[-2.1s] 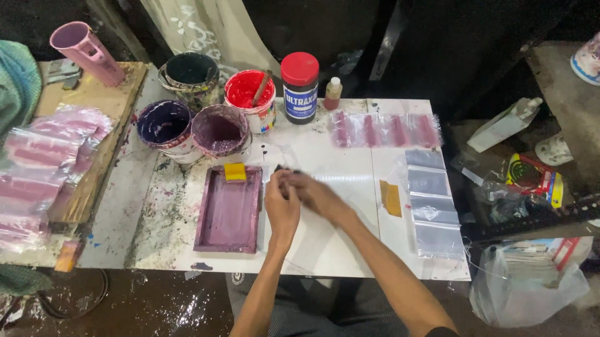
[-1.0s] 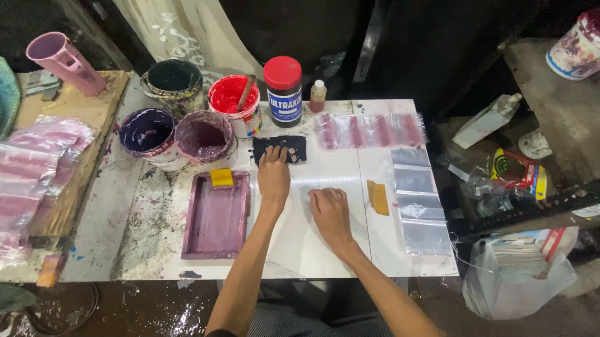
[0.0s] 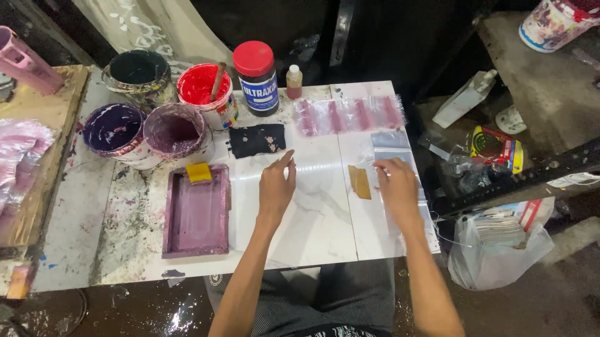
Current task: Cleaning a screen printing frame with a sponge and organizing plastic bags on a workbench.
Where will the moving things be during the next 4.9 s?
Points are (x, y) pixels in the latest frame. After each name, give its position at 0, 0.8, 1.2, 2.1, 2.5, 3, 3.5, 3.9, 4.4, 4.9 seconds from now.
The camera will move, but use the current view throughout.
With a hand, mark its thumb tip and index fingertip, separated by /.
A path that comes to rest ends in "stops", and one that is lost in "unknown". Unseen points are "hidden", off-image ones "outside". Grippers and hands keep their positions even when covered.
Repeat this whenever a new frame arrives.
clear plastic bag strip: (409, 195) (394, 185) (395, 184) (396, 185) (396, 184) (395, 182) (399, 185) (401, 182) (404, 181) (402, 177)
left hand: (292, 166)/(292, 152) (299, 166)/(298, 154) (301, 166)/(301, 152) (310, 169)/(309, 155) (316, 172)/(317, 157) (377, 157)/(384, 140) (380, 152)/(383, 150) (382, 153)/(385, 141) (393, 151)/(395, 135) (380, 139)/(382, 133)
right hand: (377, 173)/(373, 169) (385, 152)/(385, 150) (386, 152)/(388, 151) (393, 150)/(389, 142) (387, 151)/(391, 147) (388, 153)/(389, 152) (391, 154)/(392, 153) (402, 143)/(395, 133) (401, 141)/(396, 135) (399, 160)/(427, 119)

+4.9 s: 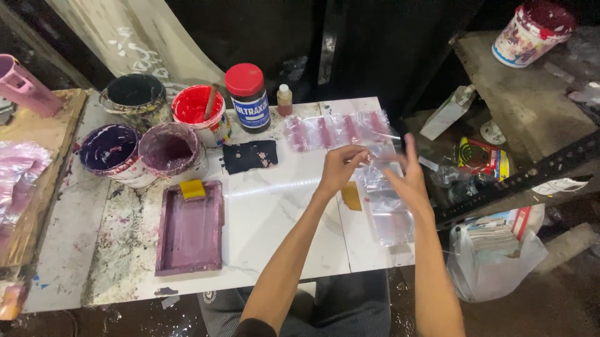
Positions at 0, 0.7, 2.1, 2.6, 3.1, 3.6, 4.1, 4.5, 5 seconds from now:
clear plastic bag strip: (384, 190) (320, 176) (286, 198) (286, 197) (284, 198) (283, 202) stops
left hand: (367, 154)/(369, 148) (275, 153)/(271, 148) (235, 209)/(238, 201) (237, 212)/(238, 206) (234, 212)/(234, 204) (232, 217)/(230, 208) (231, 219)/(226, 212) (229, 214)/(231, 209) (229, 216)/(232, 212)
right hand: (386, 173)/(410, 134) (355, 195)/(354, 177) (335, 194)/(331, 188) (330, 195)/(329, 187) (331, 195)/(332, 184) (330, 198)/(330, 189) (331, 198)/(330, 190) (334, 194)/(331, 187) (331, 198)/(330, 188)

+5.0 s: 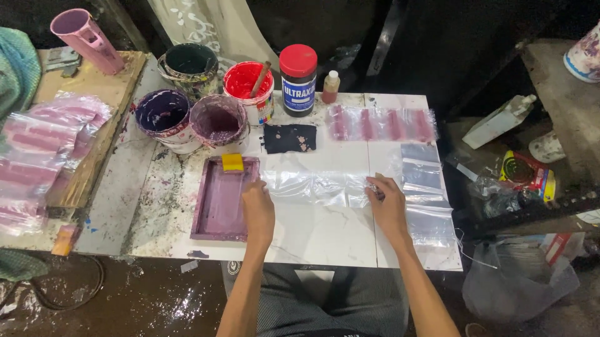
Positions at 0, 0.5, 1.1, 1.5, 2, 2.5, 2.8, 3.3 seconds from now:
left hand: (264, 193)/(267, 189) (262, 199)/(267, 195) (258, 202)/(261, 195) (267, 192)/(273, 182) (272, 203)/(274, 186) (274, 208)/(273, 186) (273, 207)/(272, 186) (269, 206)/(272, 178)

